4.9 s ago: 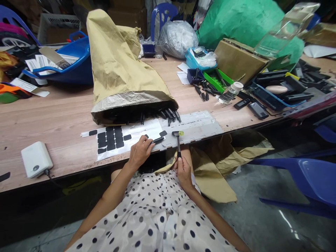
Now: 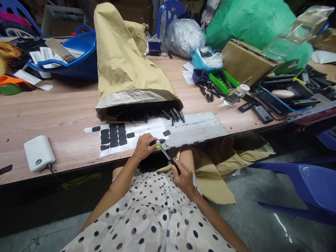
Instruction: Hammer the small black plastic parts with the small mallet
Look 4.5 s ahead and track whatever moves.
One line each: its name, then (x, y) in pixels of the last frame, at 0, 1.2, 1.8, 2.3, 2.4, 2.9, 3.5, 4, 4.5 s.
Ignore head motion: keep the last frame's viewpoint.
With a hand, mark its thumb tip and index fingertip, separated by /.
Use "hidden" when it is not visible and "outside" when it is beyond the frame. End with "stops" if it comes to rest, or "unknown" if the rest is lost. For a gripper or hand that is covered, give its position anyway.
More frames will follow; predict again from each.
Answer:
small mallet with yellow tip: (166, 154) (179, 146) (184, 144) (183, 143) (183, 143) (182, 144) (183, 143) (171, 152) (170, 153)
small black plastic part: (155, 142) (157, 142) (161, 159) hidden hidden hidden hidden hidden hidden
small black plastic part: (165, 115) (165, 115) (165, 115) (165, 115) (165, 115) (165, 115) (157, 142) stops
left hand: (155, 144)/(159, 141) (157, 144)/(158, 141) (160, 161)/(162, 157) (150, 169)/(149, 171) (157, 166)/(155, 167) (161, 115)/(164, 114) (156, 144)/(157, 141) stops
right hand: (173, 166)/(170, 161) (180, 161)/(176, 162) (183, 156)/(177, 161) (183, 156)/(177, 161) (182, 156)/(176, 161) (181, 158)/(175, 160) (182, 158)/(176, 162) (174, 165)/(172, 161) (174, 166)/(172, 161)

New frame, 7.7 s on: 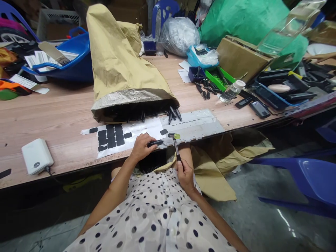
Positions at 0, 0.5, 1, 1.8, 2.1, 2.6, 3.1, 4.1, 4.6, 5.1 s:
small mallet with yellow tip: (176, 146) (165, 153) (166, 153) (183, 143) (182, 143) (182, 142) (181, 143) (177, 147) (165, 153) (173, 150)
small black plastic part: (155, 143) (153, 143) (153, 143) (155, 142) (155, 154) hidden hidden hidden hidden hidden
small black plastic part: hidden hidden hidden hidden hidden hidden (169, 111) (155, 143) stops
left hand: (155, 144)/(156, 142) (154, 144)/(156, 143) (154, 144)/(156, 143) (155, 144)/(155, 142) (155, 156)/(157, 154) (149, 168)/(148, 170) (173, 110)/(168, 114) (155, 145)/(155, 143) stops
right hand: (177, 161)/(173, 163) (172, 166)/(168, 161) (172, 166)/(169, 161) (183, 156)/(180, 167) (183, 155)/(180, 165) (182, 155)/(179, 165) (181, 155)/(177, 163) (178, 162)/(175, 165) (172, 166)/(169, 162) (176, 164)/(173, 161)

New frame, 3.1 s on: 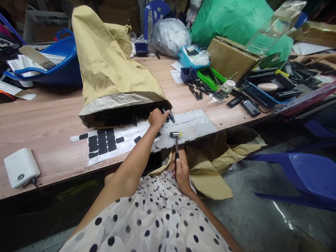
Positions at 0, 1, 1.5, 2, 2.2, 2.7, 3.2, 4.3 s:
small mallet with yellow tip: (176, 144) (173, 148) (161, 156) (169, 152) (175, 146) stops
small black plastic part: (163, 113) (150, 145) (148, 146) (150, 146) (151, 146) (151, 151) hidden hidden
small black plastic part: hidden (163, 119) (163, 119) (163, 119) (163, 119) (163, 119) (163, 119) (154, 136)
left hand: (167, 112)/(163, 116) (151, 147)/(151, 145) (150, 147)/(151, 145) (151, 147)/(152, 145) (151, 147)/(151, 145) (152, 154)/(152, 152) unknown
right hand: (177, 157)/(173, 165) (174, 164)/(171, 167) (168, 168)/(165, 165) (172, 166)/(169, 163) (176, 161)/(174, 169) (178, 158)/(175, 166) (177, 158)/(174, 167) (176, 157)/(172, 165)

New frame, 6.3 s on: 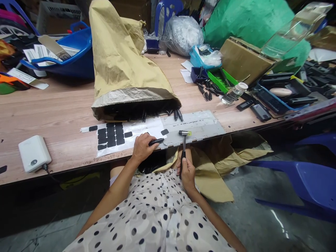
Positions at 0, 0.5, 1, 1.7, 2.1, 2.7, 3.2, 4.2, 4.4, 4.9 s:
small mallet with yellow tip: (184, 143) (185, 143) (183, 142) (181, 142) (183, 142) (183, 143) (177, 148) (172, 153) (176, 150) (185, 143)
small black plastic part: (156, 141) (157, 163) hidden hidden hidden hidden hidden hidden hidden hidden
small black plastic part: (180, 115) (180, 115) (180, 115) (177, 113) (178, 114) (166, 124) (157, 140) (156, 143) (157, 142) (157, 139)
left hand: (157, 143)/(156, 141) (155, 164)/(156, 162) (152, 167)/(149, 168) (173, 120)/(175, 116) (178, 118)/(176, 116) (164, 127)/(164, 125) (155, 142)/(157, 139) (157, 145)/(159, 142) (157, 145)/(158, 142) (159, 140)/(158, 140)
right hand: (183, 157)/(179, 166) (183, 156)/(179, 166) (182, 156)/(179, 164) (181, 156)/(176, 163) (182, 156)/(178, 165) (182, 156)/(178, 165) (178, 163)/(174, 164) (176, 166)/(174, 162) (178, 165)/(175, 163) (184, 156)/(180, 165)

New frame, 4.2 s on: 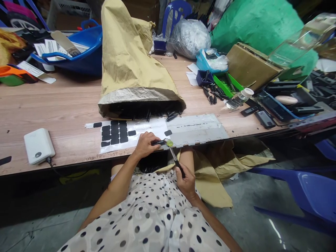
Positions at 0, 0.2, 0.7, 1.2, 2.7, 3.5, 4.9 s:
small mallet with yellow tip: (174, 154) (177, 152) (187, 145) (186, 144) (192, 145) (190, 146) (160, 154)
small black plastic part: (159, 143) (159, 142) (160, 139) (157, 164) hidden hidden hidden
small black plastic part: (172, 117) (172, 117) (172, 117) (172, 117) (172, 117) (171, 114) (150, 144)
left hand: (159, 145)/(161, 143) (159, 145)/(160, 143) (161, 141)/(160, 140) (155, 162)/(157, 159) (135, 157)/(132, 168) (169, 117)/(169, 115) (153, 145)/(154, 142)
right hand: (176, 168)/(174, 164) (179, 167)/(176, 164) (185, 158)/(180, 167) (185, 157)/(179, 158) (179, 151)/(182, 152) (178, 155)/(181, 156) (165, 168)/(162, 156)

